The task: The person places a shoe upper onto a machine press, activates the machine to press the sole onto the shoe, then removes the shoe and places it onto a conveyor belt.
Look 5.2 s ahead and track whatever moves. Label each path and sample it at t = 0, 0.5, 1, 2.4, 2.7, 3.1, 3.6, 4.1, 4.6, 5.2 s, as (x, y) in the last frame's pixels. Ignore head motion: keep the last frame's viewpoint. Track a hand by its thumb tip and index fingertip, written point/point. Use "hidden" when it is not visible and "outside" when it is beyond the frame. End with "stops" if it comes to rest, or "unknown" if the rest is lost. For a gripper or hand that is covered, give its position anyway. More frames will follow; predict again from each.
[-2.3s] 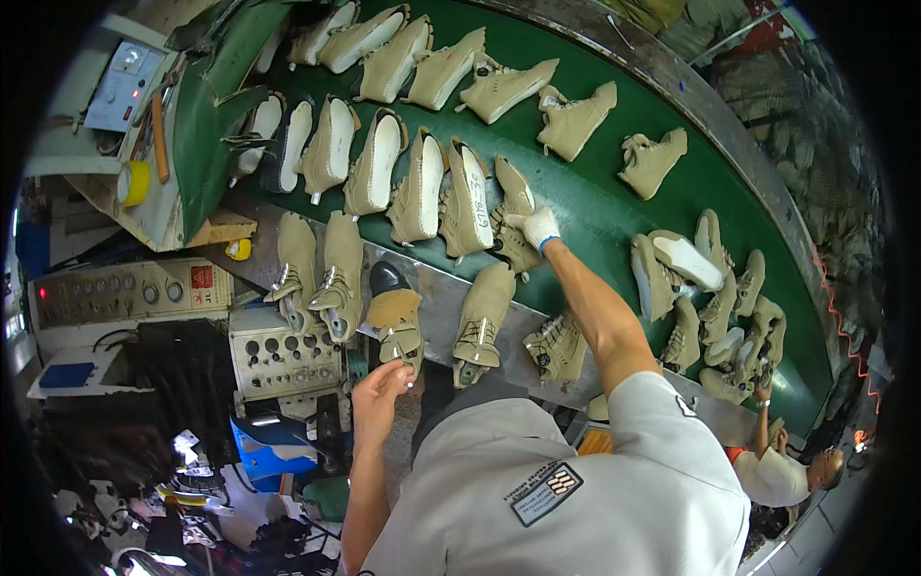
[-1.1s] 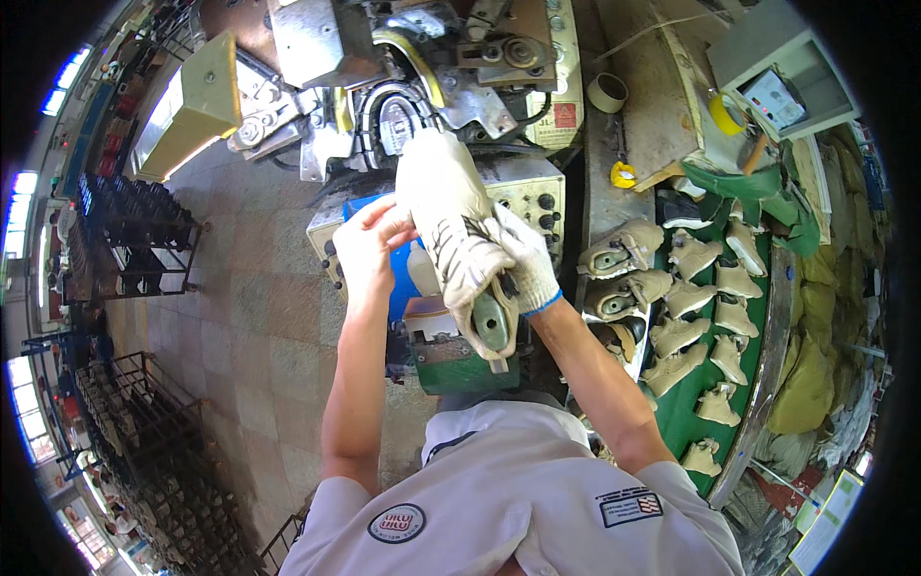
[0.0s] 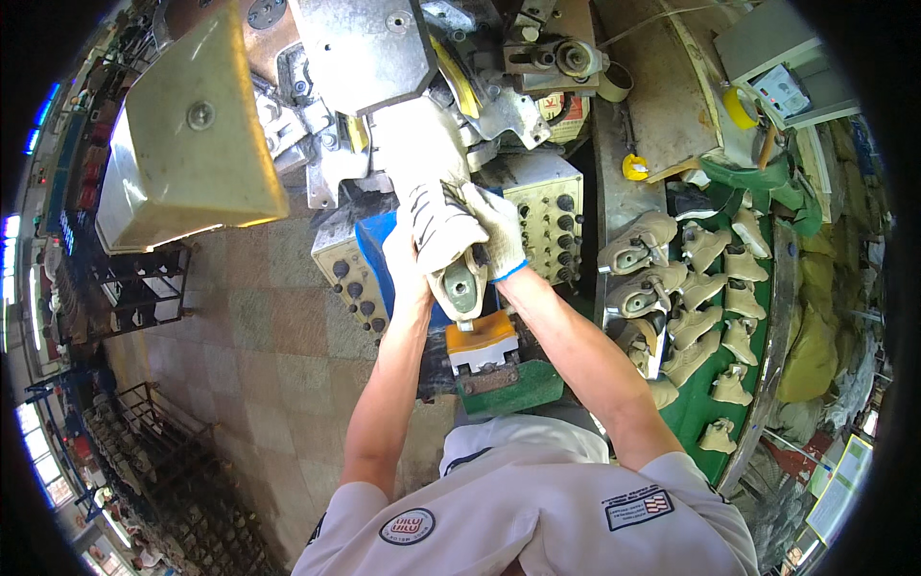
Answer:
tan lace-up shoe: hidden hidden (455, 295) (660, 376) (672, 378) (675, 378) (681, 379) (693, 373) (707, 373) (701, 371)
left hand: (435, 224)/(445, 216) (429, 265)/(422, 264) (473, 327)/(457, 318) (707, 351)/(703, 337) (718, 357)/(717, 346) (729, 372)/(723, 356) (737, 388)/(736, 366) (762, 380)/(744, 355) (769, 380)/(760, 366) (755, 393)/(755, 374)
right hand: (467, 188)/(450, 185) (557, 209)/(543, 198) (636, 288)/(627, 268) (645, 405)/(691, 369) (654, 408)/(701, 377) (658, 411)/(703, 384) (667, 410)/(709, 391) (679, 405)/(720, 394) (696, 404)/(730, 403) (695, 408)/(727, 410)

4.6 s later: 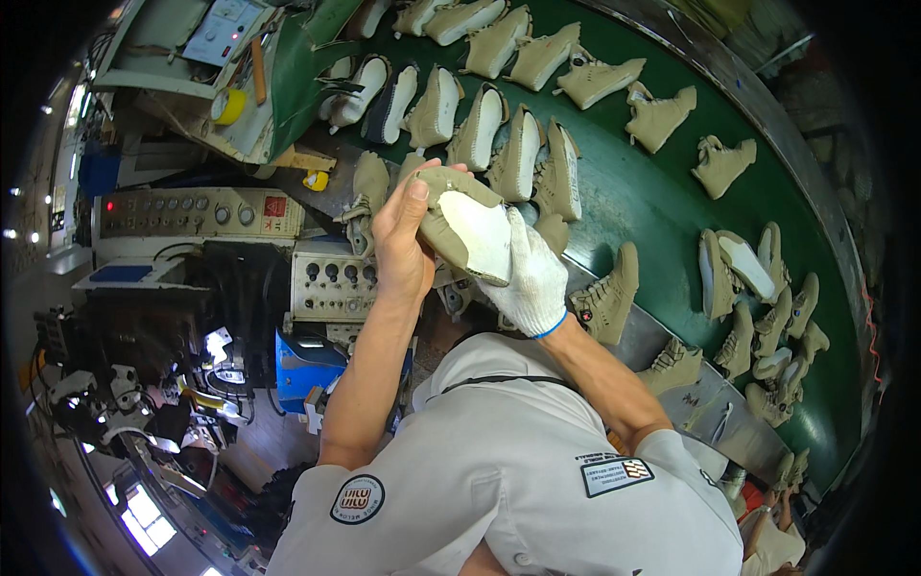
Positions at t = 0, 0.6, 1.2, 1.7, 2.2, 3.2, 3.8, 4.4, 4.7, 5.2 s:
tan lace-up shoe: (463, 226) (496, 209) (653, 221) (695, 229) stops
tan lace-up shoe: (722, 166) (722, 166) (722, 166) (721, 165) (685, 157) (270, 381) (258, 380) (265, 377) stops
left hand: (415, 180)/(437, 162) (487, 174)/(480, 151) (540, 207)/(534, 198) (474, 240)/(473, 241) (444, 237)/(448, 235) (250, 410)/(246, 405) (262, 395)/(263, 384) stops
right hand: (484, 267)/(515, 209) (509, 258)/(548, 204) (649, 262)/(665, 223) (713, 173)/(726, 190) (693, 182)/(672, 164) (251, 359)/(251, 364) (240, 372)/(244, 370) stops

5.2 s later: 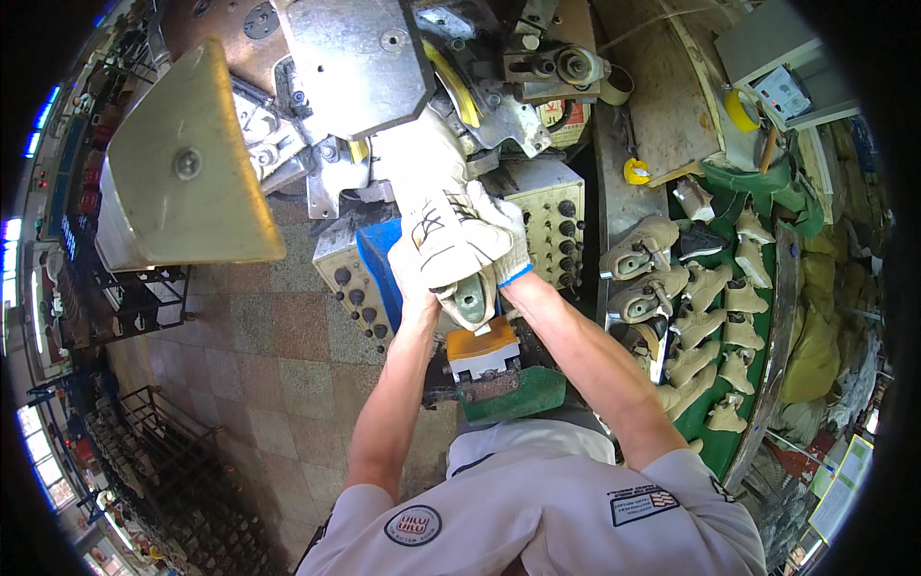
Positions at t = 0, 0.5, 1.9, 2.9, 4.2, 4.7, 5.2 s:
tan lace-up shoe: (432, 311) (432, 311) (665, 373) (702, 444) hidden hidden hidden
tan lace-up shoe: (691, 390) (691, 390) (691, 390) (751, 394) (435, 220) stops
left hand: (428, 232)/(439, 222) (413, 281)/(400, 275) (662, 318)/(637, 289) (644, 355)/(637, 342) (409, 220)/(409, 203) (433, 228)/(440, 215) (425, 233)/(436, 217)
right hand: (473, 187)/(454, 199) (573, 210)/(551, 208) (677, 334)/(652, 325) (725, 402)/(738, 397) (465, 194)/(448, 184) (465, 193)/(447, 196) (465, 195)/(449, 208)

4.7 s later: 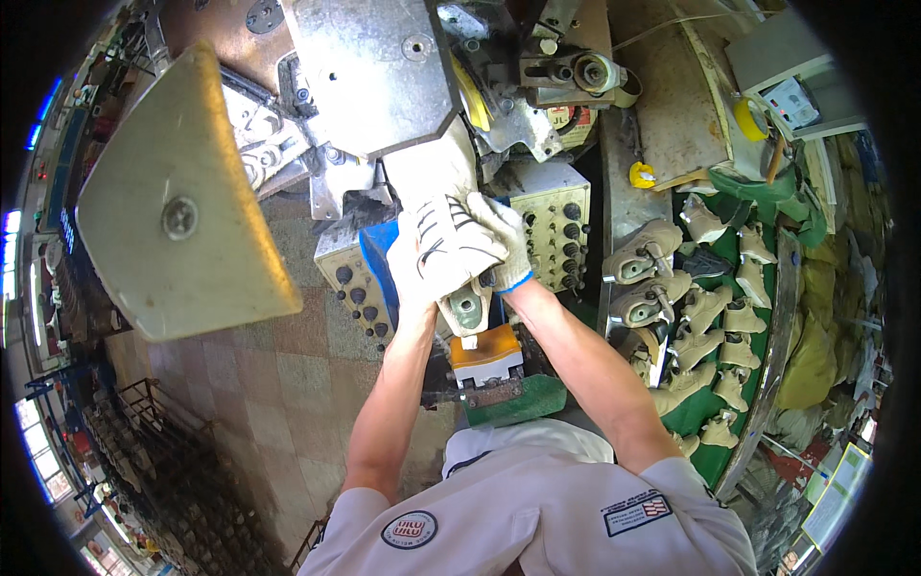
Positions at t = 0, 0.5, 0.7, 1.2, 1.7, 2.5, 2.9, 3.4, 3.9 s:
tan lace-up shoe: (446, 223) (444, 224) (444, 229) (433, 216) (439, 211) (440, 215) (438, 220) (454, 256) (449, 265)
left hand: (438, 232)/(446, 219) (430, 236)/(441, 220) (435, 244)/(437, 224) (428, 239)/(438, 223) (440, 240)/(435, 216) (423, 234)/(436, 219) (430, 246)/(434, 223) (433, 259)/(437, 248) (422, 330)/(413, 323)
right hand: (472, 197)/(454, 199) (472, 199)/(455, 212) (480, 203)/(456, 219) (479, 202)/(454, 208) (477, 204)/(457, 207) (473, 206)/(459, 215) (474, 205)/(458, 218) (479, 226)/(466, 241) (595, 282)/(582, 267)

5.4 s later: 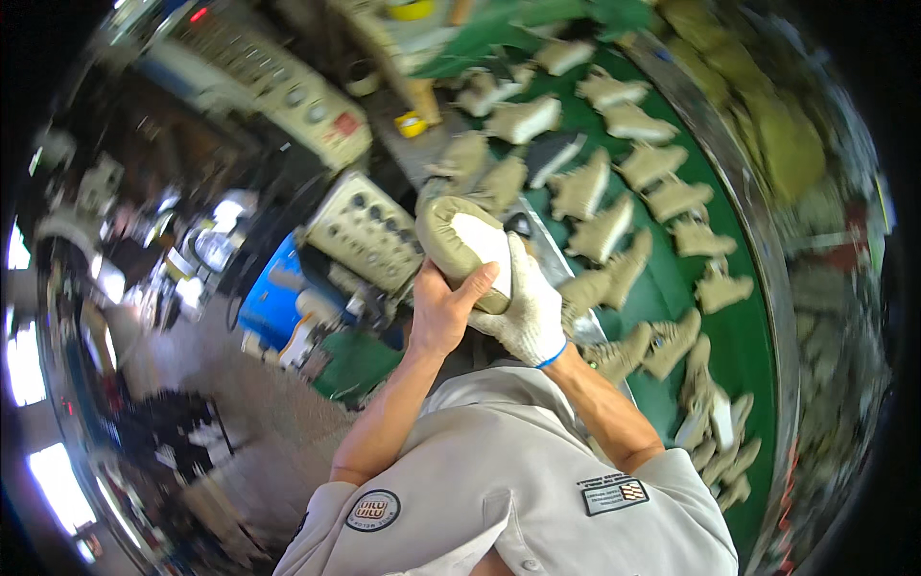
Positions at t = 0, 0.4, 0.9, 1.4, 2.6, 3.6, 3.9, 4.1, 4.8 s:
tan lace-up shoe: (468, 252) (621, 294) hidden hidden hidden hidden hidden hidden hidden
tan lace-up shoe: (311, 298) (311, 298) (311, 298) (311, 298) hidden hidden hidden (363, 306) (249, 363)
tan lace-up shoe: (627, 269) (627, 269) (636, 271) (685, 238) (214, 279) (216, 280) stops
left hand: (495, 269)/(481, 244) (628, 298)/(611, 267) (547, 290)/(542, 280) (382, 307)/(380, 300) (217, 289)/(218, 282) (247, 297)/(268, 281) (367, 342)/(384, 324) (375, 323)/(367, 323) (253, 396)/(251, 373)
right hand: (472, 311)/(517, 234) (619, 335)/(658, 307) (624, 272)/(643, 275) (682, 245)/(681, 231) (243, 250)/(242, 249) (260, 252)/(264, 249) (359, 217)/(360, 211) (361, 234)/(370, 227) (269, 411)/(254, 335)

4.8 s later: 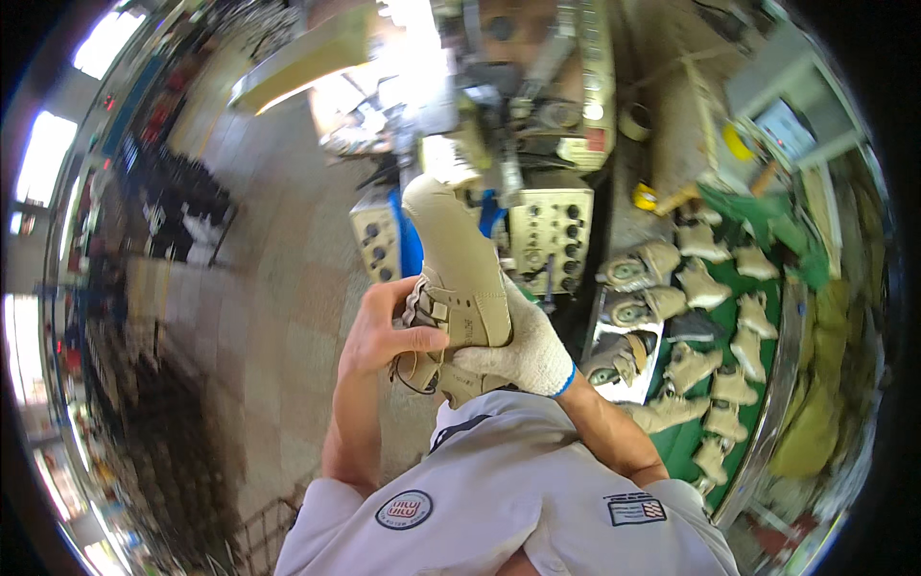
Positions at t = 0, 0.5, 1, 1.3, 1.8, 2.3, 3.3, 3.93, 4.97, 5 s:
tan lace-up shoe: (458, 288) (689, 380) (671, 555) (681, 547) (681, 547) hidden hidden hidden hidden hidden
tan lace-up shoe: (449, 158) hidden hidden hidden hidden hidden hidden hidden (427, 296) (421, 301)
tan lace-up shoe: (694, 499) (694, 499) (694, 499) (689, 503) (699, 491) (632, 323) (459, 173) (460, 175) (466, 184) (466, 184)
left hand: (436, 325)/(434, 292) (686, 381)/(687, 359) (640, 398)/(636, 387) (626, 392)/(617, 381) (643, 404)/(638, 396) (613, 265)/(608, 269) (436, 175)/(453, 173) (452, 182)/(459, 171) (443, 324)/(428, 312) (436, 329)/(420, 314)
right hand: (460, 363)/(479, 265) (639, 405)/(691, 392) (662, 538)/(666, 551) (682, 502)/(676, 513) (694, 503)/(696, 487) (663, 328)/(640, 297) (479, 171)/(472, 166) (489, 168)/(477, 172) (605, 285)/(602, 270) (602, 289)/(599, 271)

